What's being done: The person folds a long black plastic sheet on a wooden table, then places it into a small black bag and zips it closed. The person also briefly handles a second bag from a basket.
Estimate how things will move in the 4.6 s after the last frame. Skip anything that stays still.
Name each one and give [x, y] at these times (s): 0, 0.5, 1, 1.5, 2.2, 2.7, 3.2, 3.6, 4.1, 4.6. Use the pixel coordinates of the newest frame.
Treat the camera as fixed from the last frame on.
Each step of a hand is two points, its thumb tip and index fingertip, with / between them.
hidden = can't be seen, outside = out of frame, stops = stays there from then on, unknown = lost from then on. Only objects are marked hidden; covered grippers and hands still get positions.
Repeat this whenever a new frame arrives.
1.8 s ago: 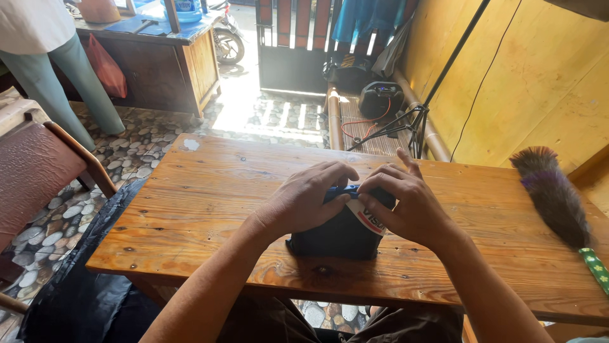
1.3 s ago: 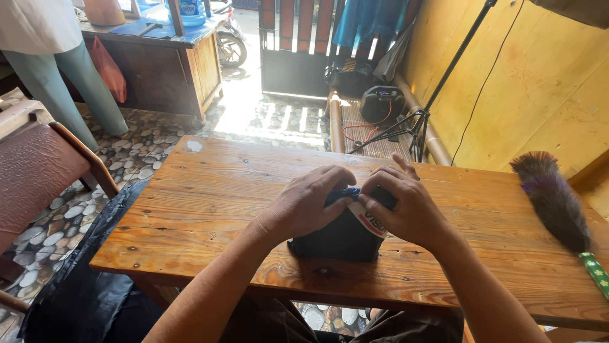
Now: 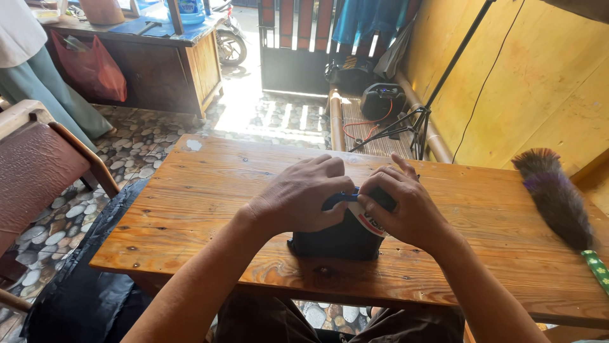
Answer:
left hand: [344, 204]/[344, 195] [353, 207]/[343, 198] [353, 203]/[342, 201] [349, 196]/[350, 180] [320, 187]/[329, 190] [327, 186]/[341, 184] [335, 180]/[363, 173] [350, 184]/[372, 176] [352, 189]/[371, 183] [356, 190]/[368, 185]
right hand: [360, 201]/[361, 193] [359, 207]/[357, 196] [355, 203]/[357, 196] [356, 198]/[355, 188] [355, 196]/[352, 187] [356, 199]/[354, 190] [359, 199]/[357, 186] [363, 201]/[370, 165] [362, 205]/[372, 161] [394, 210]/[392, 193]

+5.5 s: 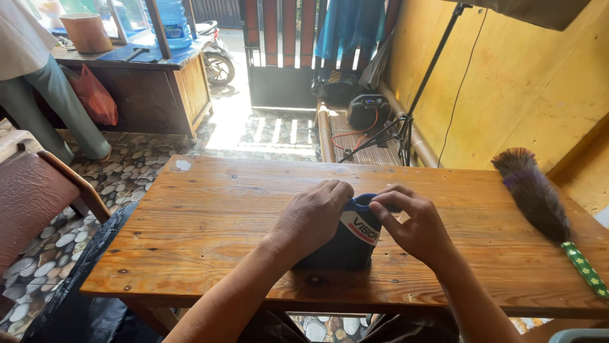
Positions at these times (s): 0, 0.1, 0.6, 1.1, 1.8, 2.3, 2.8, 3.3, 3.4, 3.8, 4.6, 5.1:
left hand: [341, 200]/[345, 199] [341, 200]/[344, 199] [357, 212]/[356, 194] [367, 218]/[360, 206] [367, 219]/[355, 215] [364, 215]/[361, 201] [365, 214]/[359, 207] [358, 217]/[355, 205] [348, 211]/[349, 203] [340, 210]/[343, 209] [349, 203]/[356, 204] [354, 205]/[363, 203]
right hand: [372, 208]/[369, 204] [372, 207]/[372, 190] [373, 207]/[369, 200] [373, 206]/[369, 198] [373, 218]/[376, 214] [375, 218]/[372, 187] [372, 216]/[368, 198] [372, 214]/[367, 204] [371, 214]/[367, 204] [373, 216]/[369, 205] [376, 219]/[370, 210] [382, 221]/[386, 197]

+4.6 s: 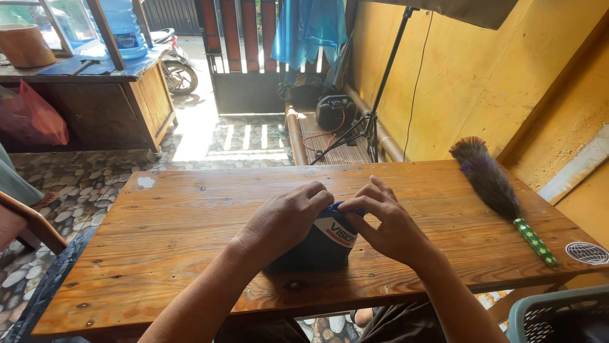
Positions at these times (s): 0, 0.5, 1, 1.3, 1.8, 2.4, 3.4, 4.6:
small black zippered bag: [312, 241] [316, 244] [317, 243] [318, 243] [322, 243] [329, 224] [330, 211] [339, 212]
feather duster with green handle: [497, 191] [497, 191] [497, 191] [497, 191] [497, 191] [497, 191] [497, 191] [390, 204]
left hand: [319, 206]/[326, 206] [324, 207]/[332, 204] [334, 207]/[347, 201] [341, 207]/[353, 197] [355, 206]/[372, 192] [324, 201]/[313, 192] [306, 186]/[301, 196] [320, 205]/[304, 189]
right hand: [347, 218]/[340, 210] [353, 219]/[354, 195] [353, 220]/[361, 203] [353, 217]/[358, 212] [347, 219]/[355, 200] [356, 200]/[369, 172] [379, 194]/[376, 190] [422, 254]/[419, 228]

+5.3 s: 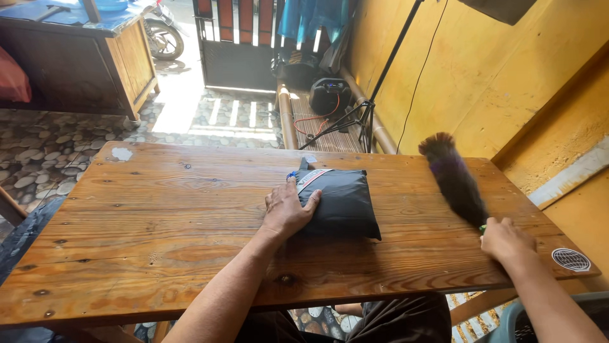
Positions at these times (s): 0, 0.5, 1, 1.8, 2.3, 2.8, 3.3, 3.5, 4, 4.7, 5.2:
small black zippered bag: [335, 203] [334, 189] [339, 187] [335, 194] [342, 200] [348, 203] [345, 206] [343, 205] [316, 195] [321, 194] [317, 190]
feather duster with green handle: [464, 194] [470, 194] [470, 194] [470, 194] [470, 194] [470, 194] [470, 194] [470, 194] [459, 191] [380, 204] [446, 188]
left hand: [320, 192]/[295, 181] [315, 186]/[275, 161] [307, 208]/[318, 179] [327, 186]/[314, 177] [336, 195]/[323, 183] [339, 198]/[327, 183] [339, 193]/[326, 180] [326, 180]/[318, 178] [285, 165]/[294, 176] [274, 160]/[292, 175] [296, 166]/[296, 166]
right hand: [483, 234]/[493, 228] [360, 184]/[363, 169] [388, 197]/[372, 173] [381, 174]/[359, 182] [378, 175]/[371, 176] [384, 171]/[378, 177] [388, 166]/[376, 186] [385, 167]/[370, 186] [475, 228]/[487, 222] [404, 254]/[399, 224] [464, 211]/[467, 205]

